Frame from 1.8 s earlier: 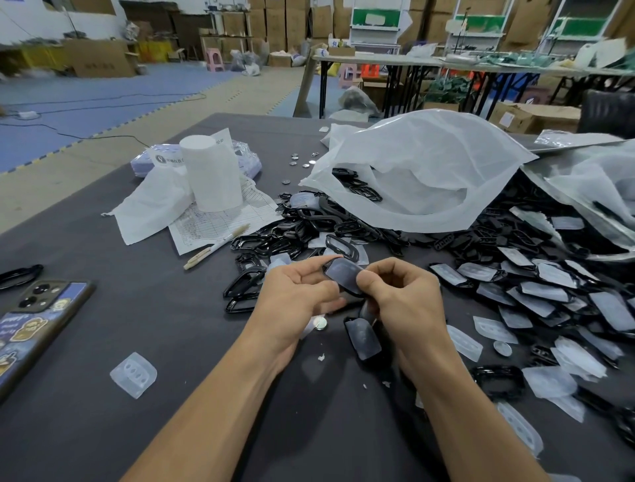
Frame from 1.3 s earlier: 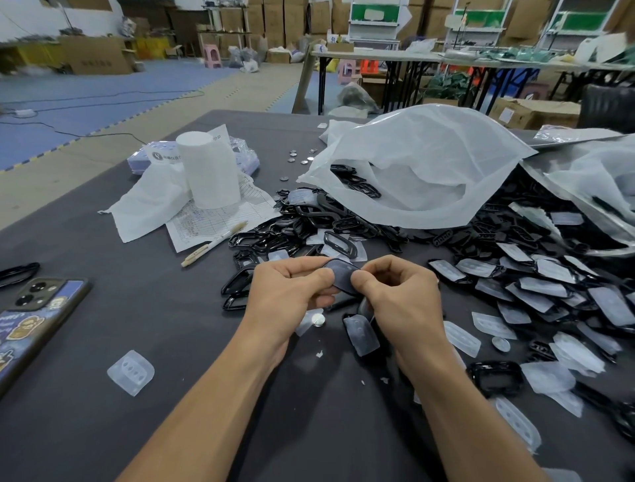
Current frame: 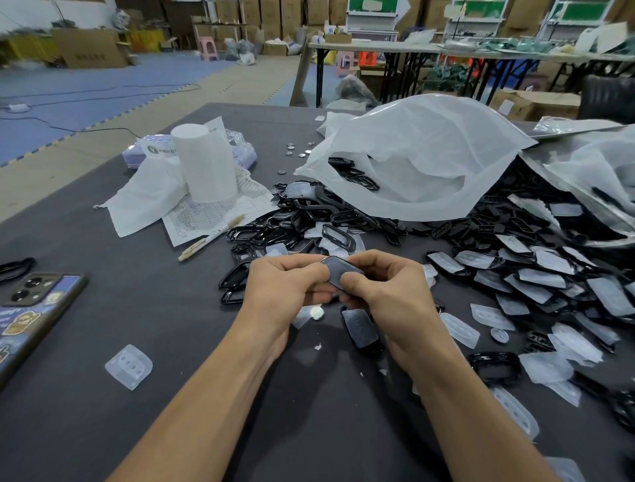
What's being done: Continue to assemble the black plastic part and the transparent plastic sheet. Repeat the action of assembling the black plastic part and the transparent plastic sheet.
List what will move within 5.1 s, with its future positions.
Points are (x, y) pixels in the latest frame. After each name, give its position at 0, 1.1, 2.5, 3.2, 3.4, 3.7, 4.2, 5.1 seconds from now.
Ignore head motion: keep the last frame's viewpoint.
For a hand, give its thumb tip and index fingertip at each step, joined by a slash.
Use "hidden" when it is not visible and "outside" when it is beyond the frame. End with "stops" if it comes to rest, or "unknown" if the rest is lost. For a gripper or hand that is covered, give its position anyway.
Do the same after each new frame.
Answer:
black plastic shell with transparent sheet: (340, 271) (339, 272) (344, 284) (342, 279) (345, 275) (346, 277) (380, 267) hidden
left hand: (327, 274)/(339, 264) (328, 258)/(338, 256) (340, 267)/(344, 263) (331, 263)/(343, 263) (334, 263)/(341, 265) (331, 277)/(339, 272) (332, 258)/(340, 253) (306, 263)/(318, 271)
right hand: (339, 276)/(336, 269) (354, 266)/(338, 258) (357, 270)/(344, 264) (350, 275)/(344, 266) (352, 280)/(346, 258) (357, 282)/(349, 262) (386, 279)/(381, 254) (371, 239)/(361, 237)

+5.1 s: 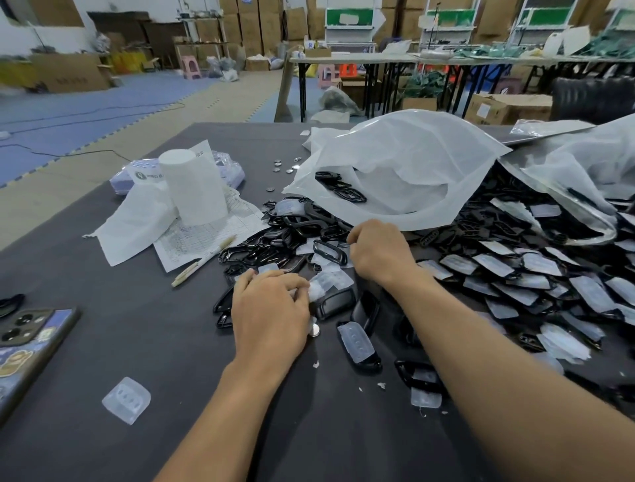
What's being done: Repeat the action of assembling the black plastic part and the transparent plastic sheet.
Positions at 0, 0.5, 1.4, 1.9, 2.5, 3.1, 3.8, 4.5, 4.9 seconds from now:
black plastic frame: hidden hidden (274, 273) (257, 262) (275, 273) (312, 280) (328, 273) (323, 279) (320, 281)
black plastic button insert: hidden hidden hidden hidden (314, 242) (326, 264) (332, 273) (326, 278) (322, 281)
transparent plastic sheet: (268, 268) (263, 250) hidden hidden hidden hidden (265, 272) stops
left hand: (299, 281)/(311, 288) (261, 262)/(264, 255) (287, 265)/(290, 254) (253, 255)/(262, 261) (268, 265)/(276, 258) (301, 269)/(305, 260) (315, 282)/(334, 263) (326, 288)/(336, 270) (318, 280)/(323, 265)
right hand: (361, 251)/(352, 250) (319, 241)/(312, 242) (342, 226)/(335, 232) (317, 256)/(312, 264) (332, 238)/(320, 249) (339, 269)/(335, 274) (344, 274)/(347, 270) (335, 270)/(339, 275) (324, 283)/(331, 279)

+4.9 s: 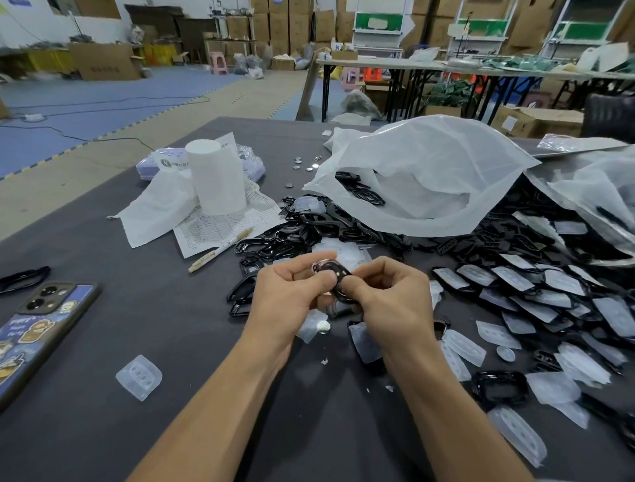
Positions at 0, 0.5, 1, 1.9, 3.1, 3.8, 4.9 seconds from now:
black plastic frame: (334, 279) (261, 254) (291, 261) (322, 281) (336, 284) (348, 299) (343, 287)
black plastic button insert: (336, 279) (263, 254) (292, 261) (323, 282) hidden hidden hidden
transparent plastic sheet: (313, 324) (313, 324) (322, 305) (341, 268) (339, 312) (347, 301) (338, 280)
left hand: (332, 277)/(338, 263) (259, 251)/(264, 247) (291, 258)/(296, 262) (325, 277)/(334, 282) (352, 295)/(353, 292) (329, 321)/(360, 296) (349, 295)/(354, 287)
right hand: (338, 281)/(346, 278) (313, 308)/(311, 306) (329, 290)/(320, 298) (351, 267)/(348, 264) (340, 301)/(341, 297) (343, 283)/(354, 287) (353, 277)/(352, 281)

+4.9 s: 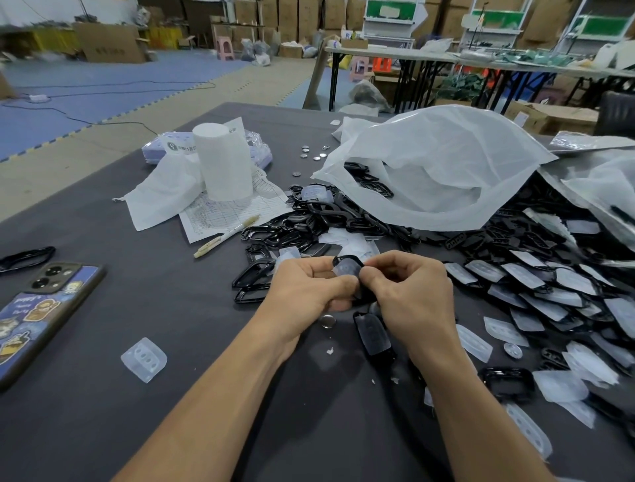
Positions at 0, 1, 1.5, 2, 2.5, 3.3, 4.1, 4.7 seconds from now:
black plastic frame: (351, 277) (351, 278) (349, 284) (349, 278) (353, 270) (351, 280) (356, 272) (429, 277)
transparent plastic sheet: (346, 270) (349, 276) (348, 284) (348, 278) (351, 269) (351, 280) (355, 271) (425, 276)
left hand: (356, 286)/(362, 277) (343, 273)/(350, 272) (341, 269)/(351, 264) (337, 261)/(351, 255) (334, 255)/(344, 252) (346, 264)/(355, 261) (338, 271)/(346, 273) (313, 242)/(334, 259)
right hand: (361, 268)/(361, 272) (358, 273)/(355, 273) (351, 277)/(342, 265) (355, 266)/(342, 268) (355, 283)/(344, 257) (358, 268)/(351, 267) (365, 276)/(359, 261) (426, 291)/(425, 267)

